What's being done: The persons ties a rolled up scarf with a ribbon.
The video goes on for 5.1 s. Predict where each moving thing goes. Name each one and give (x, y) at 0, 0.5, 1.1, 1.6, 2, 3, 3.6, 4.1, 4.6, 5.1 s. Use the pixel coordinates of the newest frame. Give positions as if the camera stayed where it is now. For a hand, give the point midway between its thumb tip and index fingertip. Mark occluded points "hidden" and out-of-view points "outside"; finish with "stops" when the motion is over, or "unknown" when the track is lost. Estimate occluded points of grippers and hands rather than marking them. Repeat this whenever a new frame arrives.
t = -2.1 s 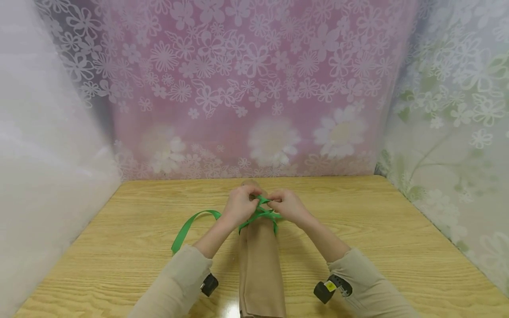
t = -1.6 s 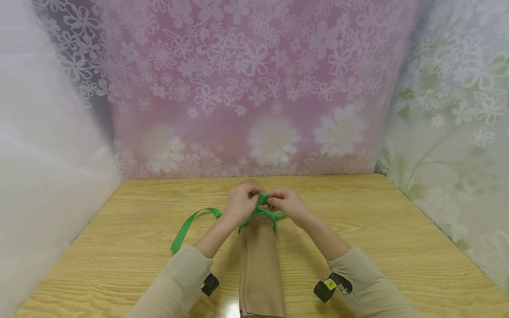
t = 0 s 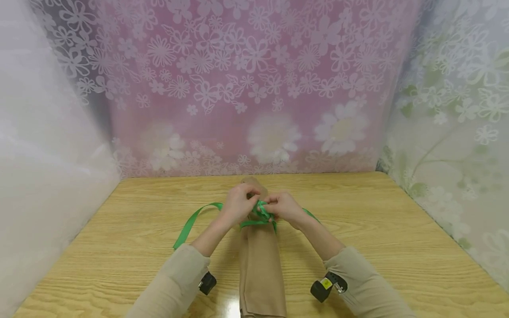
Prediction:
left hand: (265, 197) (262, 198) (265, 203) (265, 205) (264, 206) (256, 207) (248, 207) (239, 206) (231, 207) (229, 206)
right hand: (266, 210) (264, 198) (268, 197) (271, 199) (275, 201) (298, 211) (311, 212) (325, 209) (336, 197) (340, 195)

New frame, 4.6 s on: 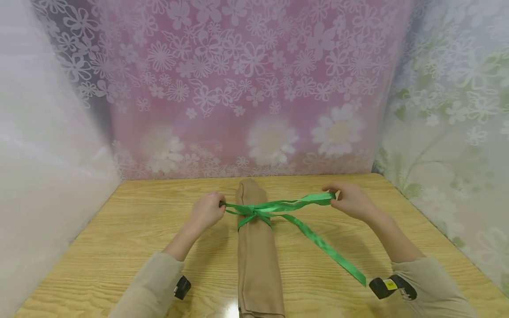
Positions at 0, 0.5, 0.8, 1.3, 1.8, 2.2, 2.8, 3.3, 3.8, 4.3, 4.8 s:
left hand: (231, 206) (228, 206) (224, 206) (211, 204) (193, 203) (178, 201) (156, 202) (147, 205) (145, 215) (143, 221) (146, 226)
right hand: (332, 195) (336, 192) (340, 194) (348, 197) (356, 196) (362, 198) (367, 205) (379, 207) (383, 213) (384, 216) (386, 217)

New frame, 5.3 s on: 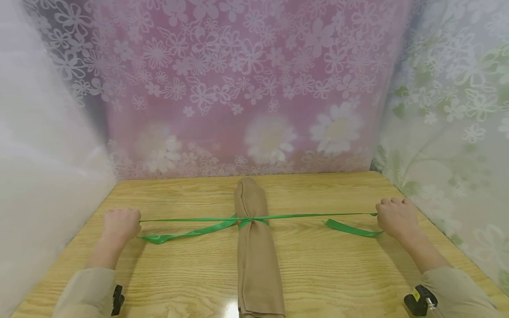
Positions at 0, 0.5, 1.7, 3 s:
left hand: (143, 227) (154, 233) (240, 224) unknown
right hand: (387, 217) (376, 221) (292, 223) unknown

